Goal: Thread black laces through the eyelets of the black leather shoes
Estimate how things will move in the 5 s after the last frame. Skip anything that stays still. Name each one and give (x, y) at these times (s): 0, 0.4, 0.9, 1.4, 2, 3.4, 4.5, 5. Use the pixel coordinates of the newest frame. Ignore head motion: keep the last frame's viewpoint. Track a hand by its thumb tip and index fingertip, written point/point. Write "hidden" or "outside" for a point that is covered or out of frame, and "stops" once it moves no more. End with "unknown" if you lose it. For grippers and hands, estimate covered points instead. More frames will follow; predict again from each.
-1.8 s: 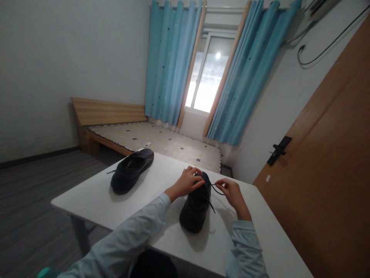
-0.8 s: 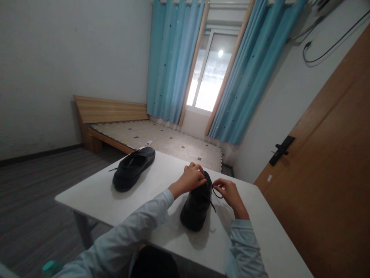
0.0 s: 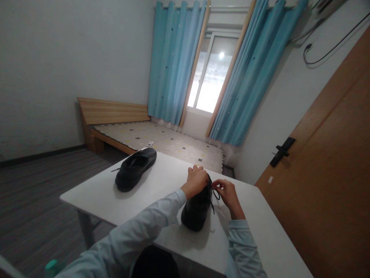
black shoelace: (214, 192) (214, 192) (214, 191) (209, 180) (206, 178) (196, 176) (197, 183) (197, 184)
left hand: (206, 181)/(207, 181) (206, 182)/(207, 183) (206, 178)/(205, 179) (205, 165)/(204, 167) (198, 162)/(197, 165) (175, 148)/(174, 151) (197, 181)/(197, 180) (197, 181)/(197, 180)
right hand: (214, 186)/(211, 186) (213, 185)/(212, 186) (215, 183)/(213, 179) (213, 185)/(212, 183) (213, 185)/(214, 185) (213, 181)/(211, 179) (206, 181)/(200, 183) (204, 181)/(200, 183)

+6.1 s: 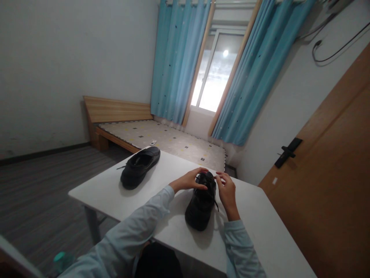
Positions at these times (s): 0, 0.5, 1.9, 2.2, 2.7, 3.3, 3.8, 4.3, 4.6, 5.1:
black shoelace: (210, 182) (215, 180) (213, 188) (212, 189) (213, 188) (212, 187) (210, 184) (205, 181) (204, 182) (202, 183)
left hand: (206, 190)/(209, 172) (206, 190)/(208, 174) (210, 187)/(209, 184) (210, 187)/(211, 186) (211, 190)/(210, 188) (211, 188)/(211, 187) (209, 179)/(208, 180) (203, 166)/(201, 169) (203, 170)/(201, 172) (203, 178)/(200, 179)
right hand: (217, 176)/(214, 178) (245, 173)/(242, 176) (214, 185)/(217, 187) (213, 186)/(216, 187) (211, 186)/(214, 184) (211, 189)/(214, 176) (211, 191)/(213, 177) stops

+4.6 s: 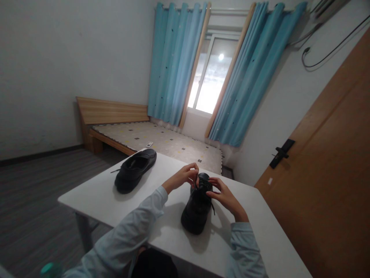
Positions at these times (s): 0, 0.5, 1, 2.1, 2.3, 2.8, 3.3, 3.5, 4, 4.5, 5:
left hand: (199, 172)/(197, 174) (199, 180)/(196, 181) (198, 169)/(197, 174) (201, 179)/(199, 179) (200, 176)/(197, 178) (195, 176)/(194, 178) (197, 178)/(195, 178) (197, 178)/(199, 178) (203, 182)/(200, 180) stops
right hand: (207, 193)/(209, 181) (207, 194)/(209, 182) (215, 181)/(213, 182) (208, 181)/(210, 185) (210, 181)/(212, 184) (211, 182)/(213, 186) (209, 184)/(213, 188) (209, 184)/(211, 184) (209, 183)/(208, 186) (210, 183)/(212, 186) (211, 185)/(213, 182)

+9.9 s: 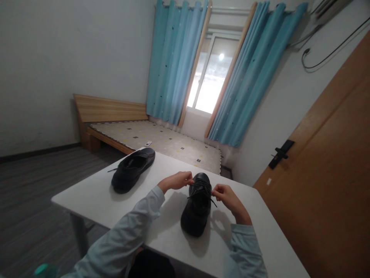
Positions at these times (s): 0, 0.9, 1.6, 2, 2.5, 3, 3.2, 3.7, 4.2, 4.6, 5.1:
left hand: (194, 181)/(191, 183) (201, 181)/(199, 181) (194, 179)/(192, 181) (192, 182)/(189, 184) (193, 183)/(189, 184) (194, 183)/(190, 184) (194, 183)/(191, 184) (194, 183)/(191, 184) (194, 182)/(191, 184) (198, 180)/(198, 179) (208, 186)/(206, 184)
right hand: (210, 190)/(214, 195) (208, 184)/(212, 188) (211, 188)/(213, 191) (211, 190)/(213, 193) (212, 190)/(215, 193) (200, 198)/(199, 191) (196, 200)/(198, 193) (208, 190)/(209, 191) (209, 201)/(214, 200) (209, 185)/(213, 185) (206, 185)/(208, 185)

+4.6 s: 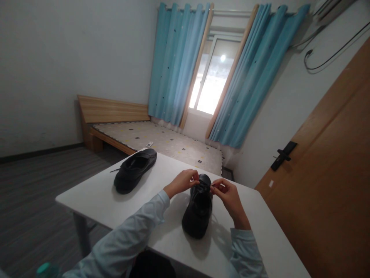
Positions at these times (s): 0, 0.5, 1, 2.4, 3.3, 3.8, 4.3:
black shoelace: (203, 187) (206, 188) (209, 186) (205, 180) (203, 196) (198, 202) (208, 193)
left hand: (200, 182)/(199, 181) (209, 188)/(207, 186) (209, 187)/(209, 185) (208, 178)/(207, 179) (224, 215)/(227, 221) (226, 238)/(226, 241) (214, 182)/(217, 186)
right hand: (211, 188)/(214, 187) (208, 187)/(210, 187) (211, 187)/(213, 181) (198, 191)/(200, 183) stops

